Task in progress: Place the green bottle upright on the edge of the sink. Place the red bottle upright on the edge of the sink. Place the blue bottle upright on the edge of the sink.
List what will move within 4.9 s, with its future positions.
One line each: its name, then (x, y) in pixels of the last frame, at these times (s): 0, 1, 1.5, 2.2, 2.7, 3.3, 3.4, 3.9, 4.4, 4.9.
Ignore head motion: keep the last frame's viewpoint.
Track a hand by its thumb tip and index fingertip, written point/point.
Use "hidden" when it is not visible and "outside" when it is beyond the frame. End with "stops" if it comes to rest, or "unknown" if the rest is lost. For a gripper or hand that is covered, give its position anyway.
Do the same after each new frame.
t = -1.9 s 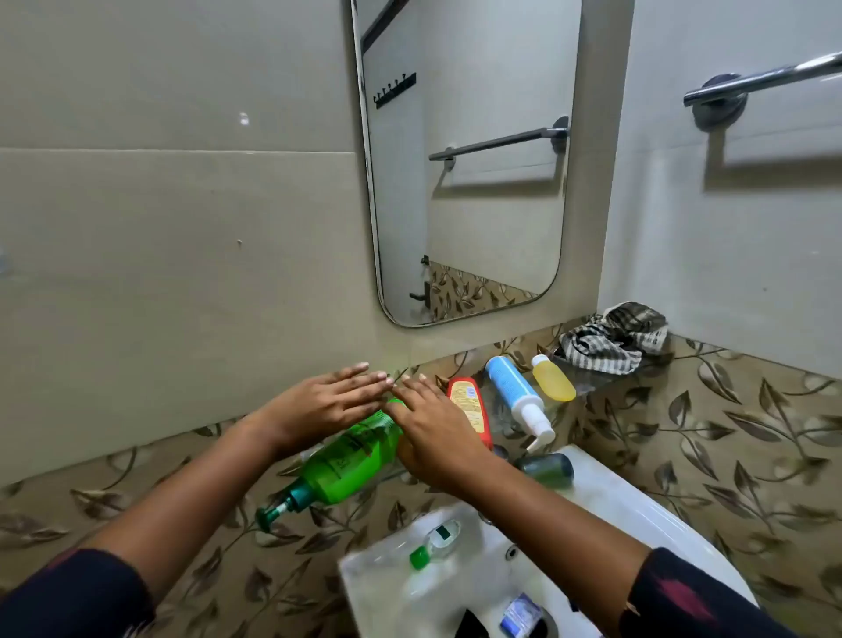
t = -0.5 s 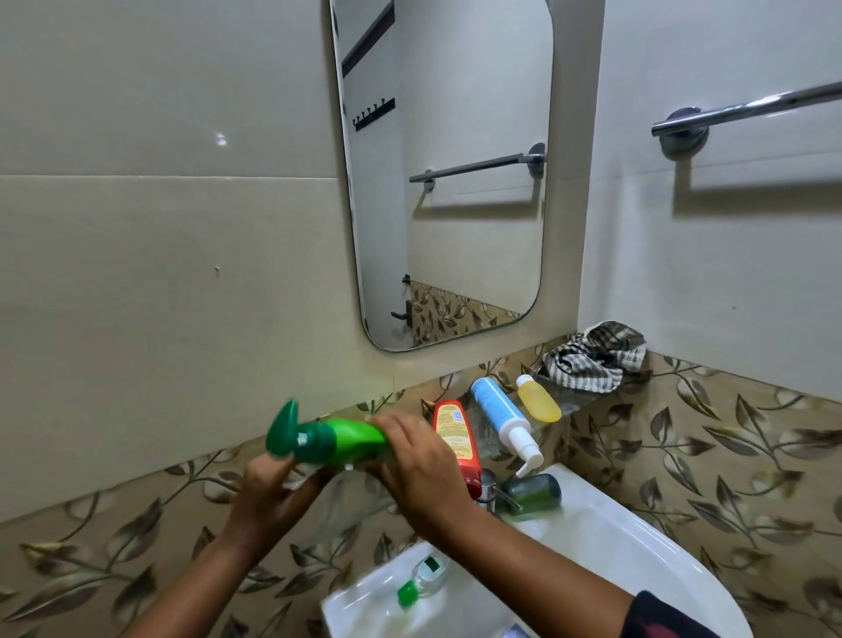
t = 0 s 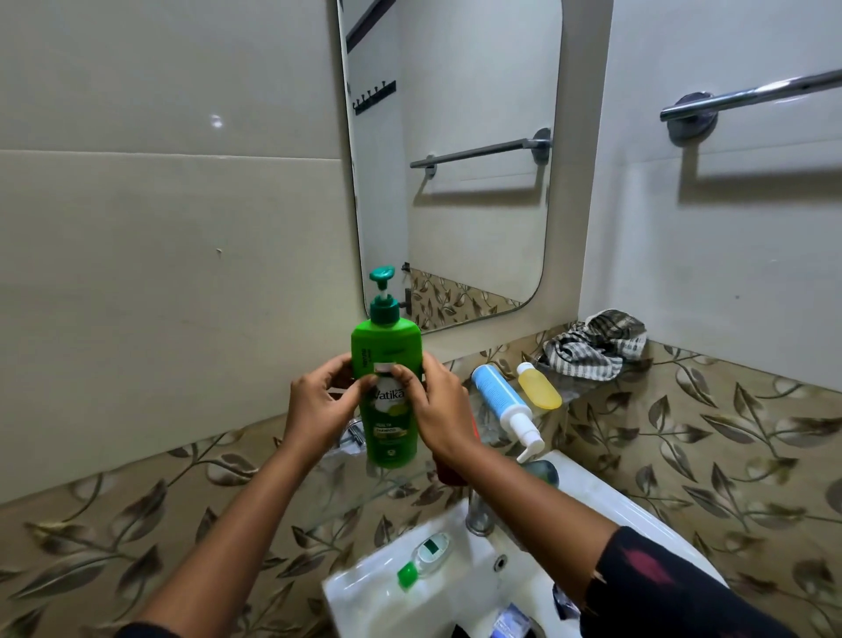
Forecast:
large green pump shampoo bottle: (388, 388) (368, 377) stops
red shampoo bottle: (450, 471) (450, 471) (470, 424) (510, 377) (479, 380) (465, 381) (464, 381) (457, 368) stops
blue bottle with white pump: (504, 401) (504, 401) (504, 401) (504, 401) (504, 401) (504, 401) (504, 401) (513, 401) (509, 400) (522, 359)
left hand: (376, 376)/(374, 355) (389, 431)/(392, 410) (447, 498)/(456, 459) (474, 395)/(466, 369) (462, 333)/(465, 323) (448, 337)/(451, 325) (453, 340)/(451, 324) (474, 432)/(498, 401) (492, 458)/(509, 416) (524, 381)/(509, 345)
right hand: (395, 363)/(398, 362) (466, 378)/(444, 364) (477, 444)/(450, 418) (483, 398)/(468, 374) (467, 356)/(458, 348) (458, 361)/(450, 347) (467, 367)/(454, 343) (536, 408)/(498, 387) (527, 421)/(499, 385) (522, 360)/(517, 341)

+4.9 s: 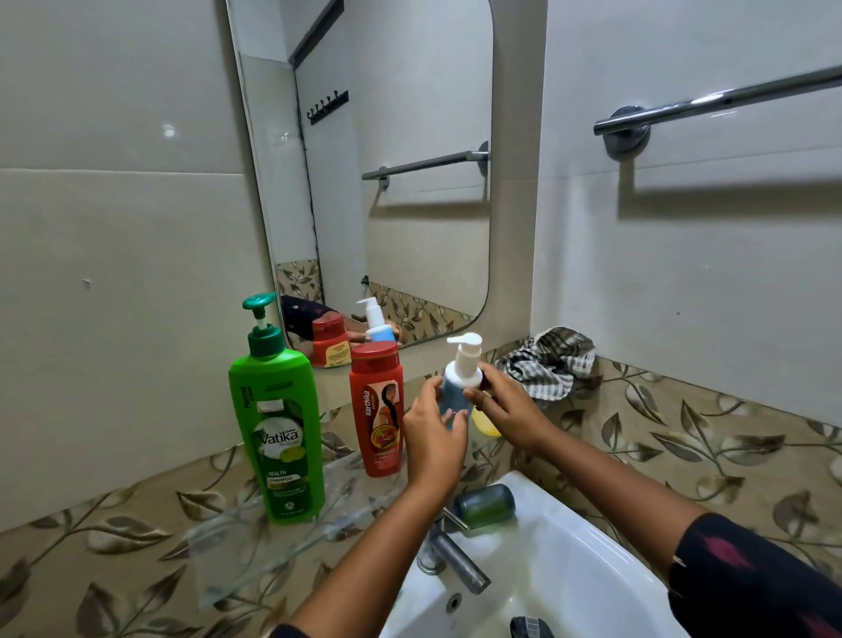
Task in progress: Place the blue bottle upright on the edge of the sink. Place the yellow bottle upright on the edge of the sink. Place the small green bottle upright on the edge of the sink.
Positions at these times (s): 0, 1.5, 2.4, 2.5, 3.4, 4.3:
small yellow bottle: (485, 422) (490, 411) (498, 389) (495, 386) (494, 382) (496, 378)
left hand: (462, 411)/(446, 373) (497, 495)/(484, 437) (492, 556)/(479, 491) (488, 555)/(479, 490) (473, 506)/(482, 451) outside/(332, 632)
right hand: (460, 388)/(457, 366) (511, 433)/(483, 412) (520, 381)/(506, 363) (512, 374)/(499, 359) (508, 370)/(480, 341) (388, 588)/(367, 570)

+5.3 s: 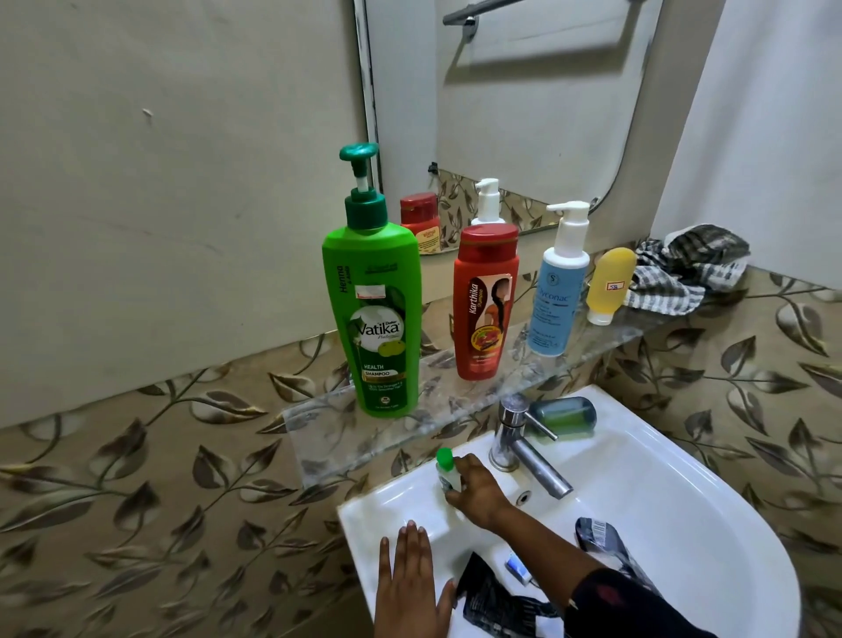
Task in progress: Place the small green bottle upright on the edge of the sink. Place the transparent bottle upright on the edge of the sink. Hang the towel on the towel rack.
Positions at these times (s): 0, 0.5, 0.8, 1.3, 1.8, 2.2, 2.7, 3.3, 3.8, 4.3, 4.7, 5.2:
transparent pump bottle of green soap: (562, 417) (562, 417) (562, 417) (556, 421) (537, 423) (536, 423) (567, 417) (574, 409) stops
checkered towel: (687, 268) (687, 268) (687, 268) (687, 268) (687, 268) (687, 268) (687, 268) (687, 268) (680, 270) (682, 279) (802, 314) outside
left hand: (451, 573)/(410, 520) (449, 561)/(416, 561) (452, 558)/(417, 502) outside/(517, 569) (560, 598)/(531, 533) (570, 578)/(536, 517) (571, 599)/(535, 530) (562, 596)/(528, 521) (611, 569)/(597, 581) (662, 585)/(652, 581) (812, 464)/(803, 393) outside
right hand: (448, 494)/(447, 469) (451, 492)/(450, 468) (462, 502)/(470, 460) (602, 436)/(591, 403) (581, 421)/(561, 387) (579, 423)/(558, 396) (563, 428)/(592, 407) (637, 402)/(671, 368) (679, 325)/(671, 306) (719, 289)/(716, 284) outside outside

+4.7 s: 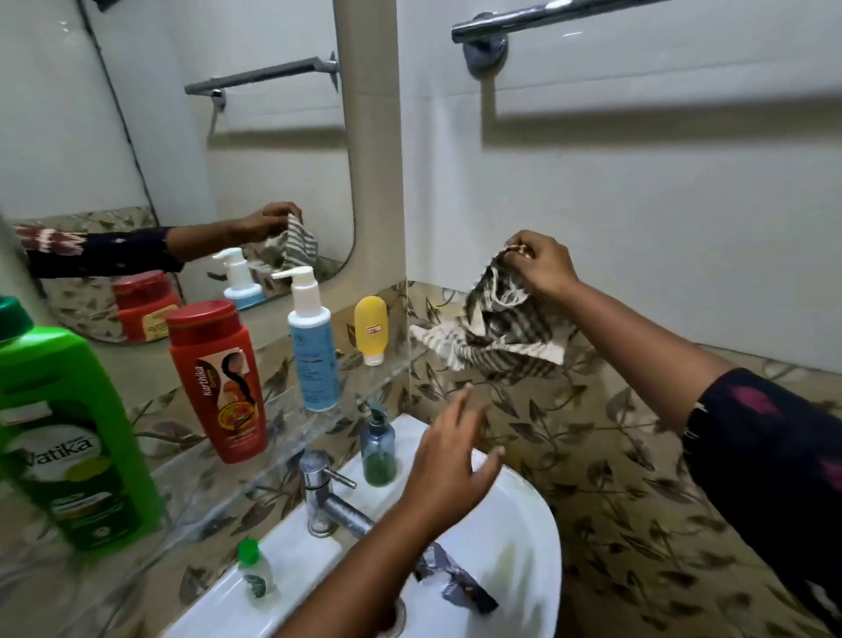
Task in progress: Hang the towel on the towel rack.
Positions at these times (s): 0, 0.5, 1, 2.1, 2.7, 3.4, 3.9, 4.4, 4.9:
checkered towel: (497, 326) (556, 385) (583, 384) (639, 165) (724, 94) (710, 149) (692, 141) (738, 87) (696, 124)
left hand: (506, 443)/(493, 390) (516, 325)/(520, 326) (493, 275)/(497, 274) (569, 143)/outside outside outside/(574, 5) outside/(561, 18) outside/(559, 20) outside/(542, 22)
right hand: (507, 254)/(503, 251) (550, 275)/(540, 273) (646, 263)/(632, 250) outside outside outside outside outside outside

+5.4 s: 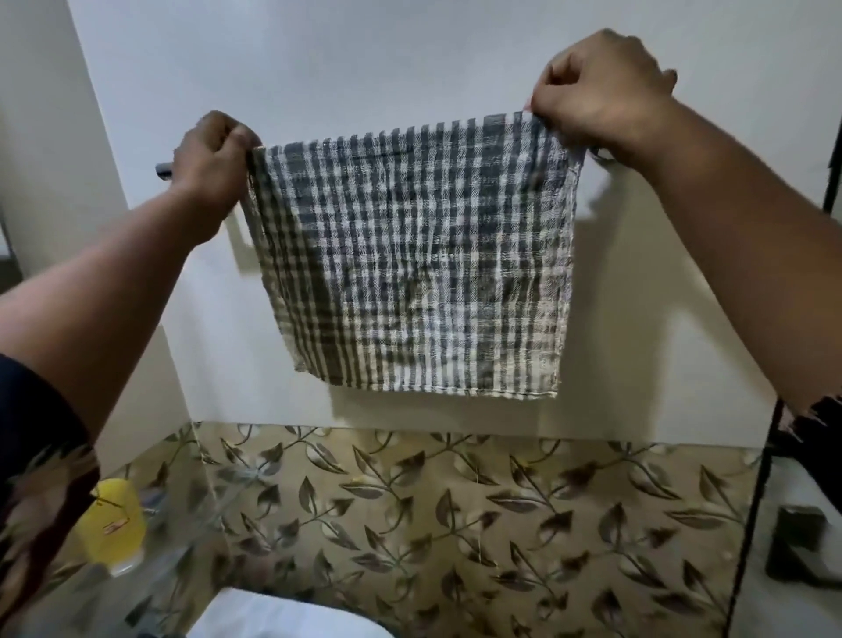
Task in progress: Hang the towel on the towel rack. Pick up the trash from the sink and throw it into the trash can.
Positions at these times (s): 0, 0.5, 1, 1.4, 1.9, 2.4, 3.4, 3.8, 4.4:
checkered towel: (414, 260) (401, 360) (401, 360) hidden hidden hidden hidden hidden hidden
left hand: (242, 130)/(258, 143) (204, 519)/(215, 498) outside outside outside outside outside outside outside
right hand: (541, 95)/(535, 112) (346, 476)/(334, 472) outside outside outside outside outside outside outside

